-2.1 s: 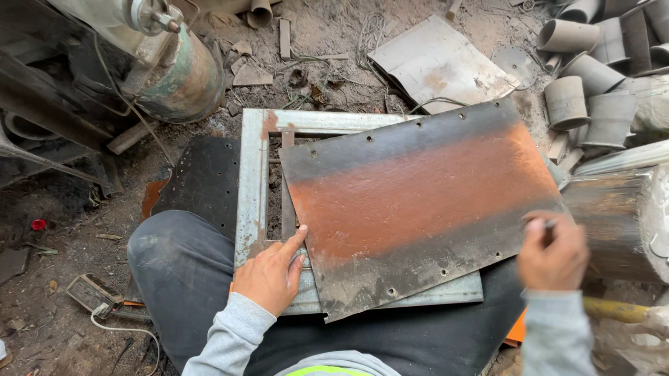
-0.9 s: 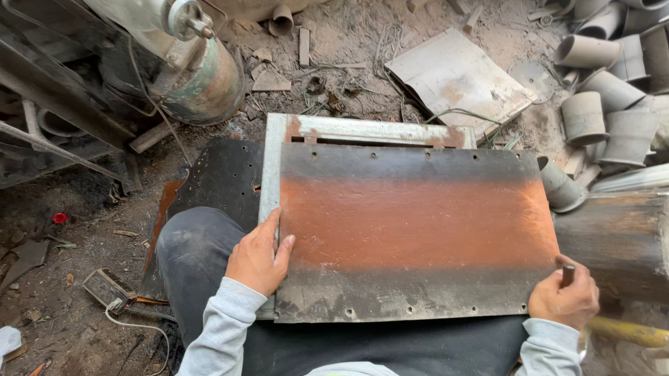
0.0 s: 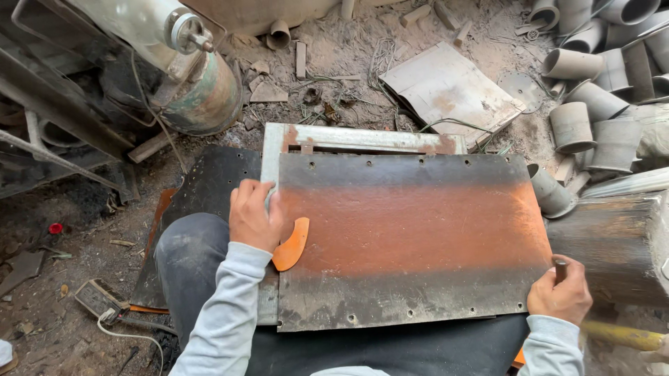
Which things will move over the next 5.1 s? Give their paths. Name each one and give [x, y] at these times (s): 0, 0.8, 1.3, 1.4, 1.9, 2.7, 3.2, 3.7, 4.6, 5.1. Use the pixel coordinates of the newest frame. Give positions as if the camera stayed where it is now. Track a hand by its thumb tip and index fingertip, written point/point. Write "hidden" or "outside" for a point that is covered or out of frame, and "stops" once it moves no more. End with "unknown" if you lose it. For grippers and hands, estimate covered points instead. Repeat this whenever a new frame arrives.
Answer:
black and rust-orange rectangular sheet with holes: [411, 234] [416, 236] [413, 221] [415, 221] [414, 219] [416, 229] [410, 231] [412, 237] stops
wooden-handled knife: [560, 270] [543, 258] [333, 197] [337, 174] [332, 174] [309, 170] [356, 173] [355, 188] [321, 265] [316, 250]
curved orange template piece: [294, 245] [303, 219] [309, 203] [313, 207] [314, 206] [316, 211] [316, 223] [320, 243] [308, 246] [305, 240]
left hand: [281, 200]/[280, 186] [313, 246]/[311, 222] [293, 174]/[292, 155] [294, 178]/[292, 155] [294, 176]/[292, 153] [293, 184]/[270, 139] [295, 196]/[286, 173] [296, 215]/[285, 194] [285, 242]/[281, 216] [281, 235]/[275, 212]
right hand: [557, 272]/[557, 266] [575, 252]/[533, 245] [334, 204]/[320, 190] [336, 177]/[320, 159] [336, 174]/[324, 163] [307, 179]/[294, 162] [346, 171]/[343, 162] [342, 197]/[340, 181] [311, 269]/[311, 252] [300, 265]/[306, 244]

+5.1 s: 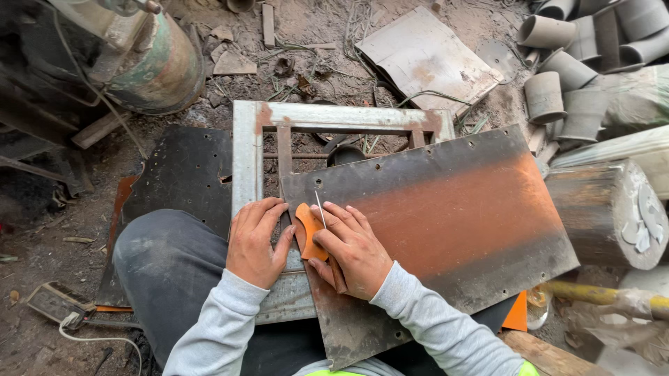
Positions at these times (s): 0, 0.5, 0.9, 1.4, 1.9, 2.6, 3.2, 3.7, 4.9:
wooden-handled knife: [330, 244] [324, 239] [319, 233] stops
curved orange template piece: [313, 231] [306, 227] [302, 220] stops
left hand: [290, 229]/[283, 204] [290, 219]/[283, 197] [290, 217]/[284, 197] stops
right hand: [314, 261]/[319, 238] [304, 255]/[310, 227] [301, 248]/[304, 218] [301, 243]/[304, 214] [303, 243]/[305, 215] stops

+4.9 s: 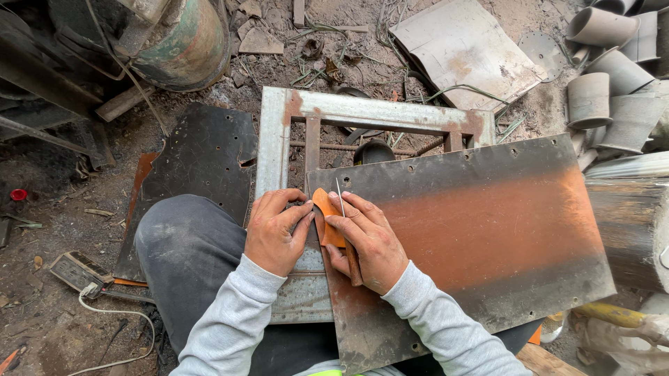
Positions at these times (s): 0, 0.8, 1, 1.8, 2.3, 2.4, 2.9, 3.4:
wooden-handled knife: [347, 233] [347, 234] [347, 234] [346, 235] [348, 238] [347, 240] [347, 239] [361, 236]
left hand: [310, 217]/[311, 205] [310, 218]/[310, 205] [310, 218]/[309, 205] [307, 231]/[316, 205] [322, 245]/[323, 227] [322, 251]/[323, 234] [316, 246]/[322, 222] [319, 251]/[322, 225]
right hand: [331, 247]/[331, 218] [330, 247]/[330, 218] [330, 248]/[330, 219] [331, 249]/[329, 219] [334, 249]/[330, 223] [333, 250]/[330, 224] [333, 251]/[330, 223] [347, 237]/[345, 206]

